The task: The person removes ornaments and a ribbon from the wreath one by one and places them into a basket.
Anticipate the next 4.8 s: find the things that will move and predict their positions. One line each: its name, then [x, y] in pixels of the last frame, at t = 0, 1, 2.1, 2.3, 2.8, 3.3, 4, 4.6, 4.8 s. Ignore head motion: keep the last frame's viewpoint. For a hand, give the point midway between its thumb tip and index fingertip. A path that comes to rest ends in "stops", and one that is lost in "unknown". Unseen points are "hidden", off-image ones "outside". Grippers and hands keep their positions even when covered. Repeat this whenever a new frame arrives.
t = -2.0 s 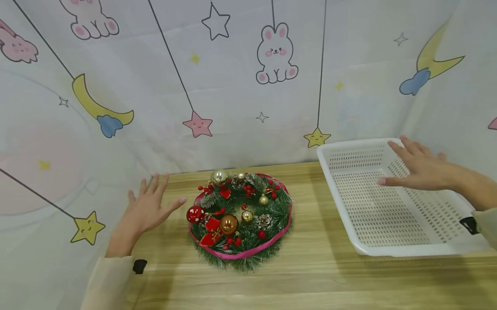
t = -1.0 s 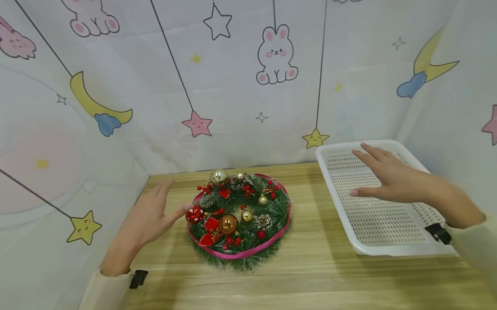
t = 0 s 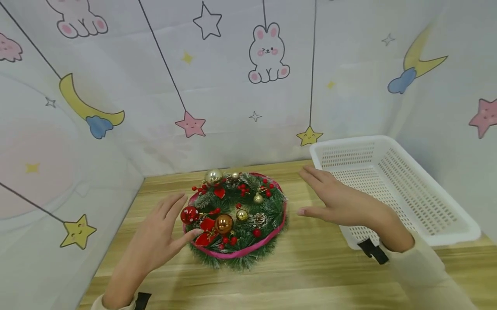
small shiny gold ball ornament: [241, 215] [241, 215] [241, 215] [242, 214] [244, 208] [242, 200] [235, 195] [238, 183] [235, 178]
left hand: [192, 212] [207, 234] [215, 242] stops
right hand: [292, 189] [251, 206] [235, 215] [235, 216] [238, 208] [237, 200] [230, 195] [233, 183] [231, 180]

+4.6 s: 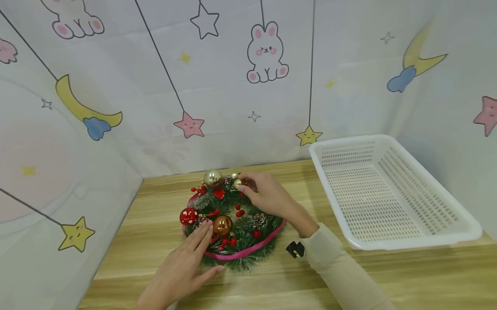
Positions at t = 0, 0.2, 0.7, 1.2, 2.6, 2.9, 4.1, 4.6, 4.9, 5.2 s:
small shiny gold ball ornament: [238, 183] [235, 179] [235, 170] [258, 165] [324, 149] [329, 147] [339, 158] [337, 165] [335, 170] [334, 171]
right hand: [232, 184] [231, 181] [231, 173] [255, 167] [320, 151] [324, 149] [334, 159] [332, 166] [330, 171] [330, 172]

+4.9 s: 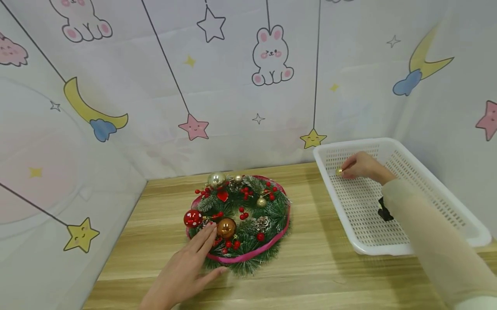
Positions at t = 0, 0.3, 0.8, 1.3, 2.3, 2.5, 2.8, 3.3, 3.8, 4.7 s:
right hand: [335, 173] [334, 175] [338, 173] [337, 166] [305, 163] [296, 164] [281, 168] [254, 184] [232, 206] [218, 227]

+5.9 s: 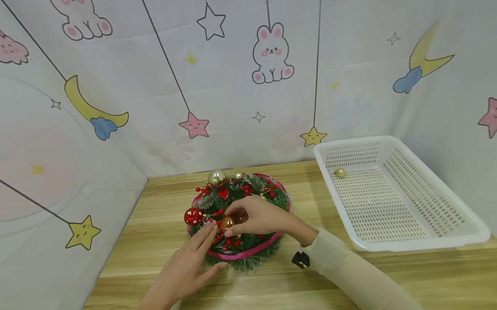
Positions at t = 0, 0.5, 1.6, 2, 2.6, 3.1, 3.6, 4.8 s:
large copper ball ornament: [229, 225] [235, 225] [262, 205] [280, 189] [306, 169] [322, 157] [336, 145] [352, 150]
right hand: [221, 226] [227, 226] [256, 205] [275, 190] [301, 169] [317, 157] [330, 145] [345, 150]

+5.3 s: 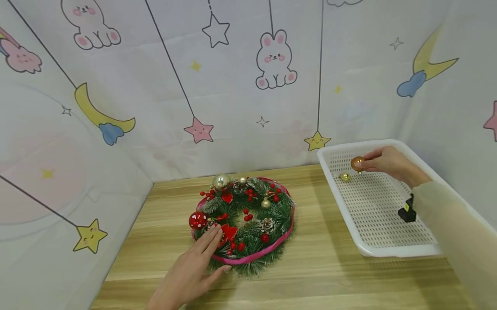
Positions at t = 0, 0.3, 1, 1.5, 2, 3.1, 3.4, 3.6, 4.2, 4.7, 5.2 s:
large copper ball ornament: [358, 164] [359, 168] [359, 173] [363, 176] stops
small matte gold ball ornament: [266, 204] [266, 204] [266, 204] [266, 204] [266, 204] [266, 204] [266, 204] [266, 204] [265, 203] [266, 203] [267, 192]
right hand: [353, 163] [354, 167] [353, 173] [355, 161] [334, 157] [282, 182] [272, 189] [266, 194] [257, 204] [258, 205] [259, 191]

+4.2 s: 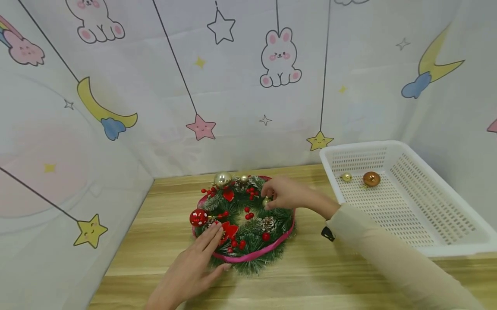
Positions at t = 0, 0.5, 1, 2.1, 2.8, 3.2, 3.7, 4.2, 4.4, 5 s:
small matte gold ball ornament: [267, 202] [267, 202] [268, 191] [276, 174] [288, 160] [300, 154] [322, 152] [337, 154] [342, 157] [348, 172]
right hand: [259, 203] [259, 204] [261, 190] [268, 175] [282, 161] [295, 156] [316, 153] [332, 155] [337, 158] [341, 172]

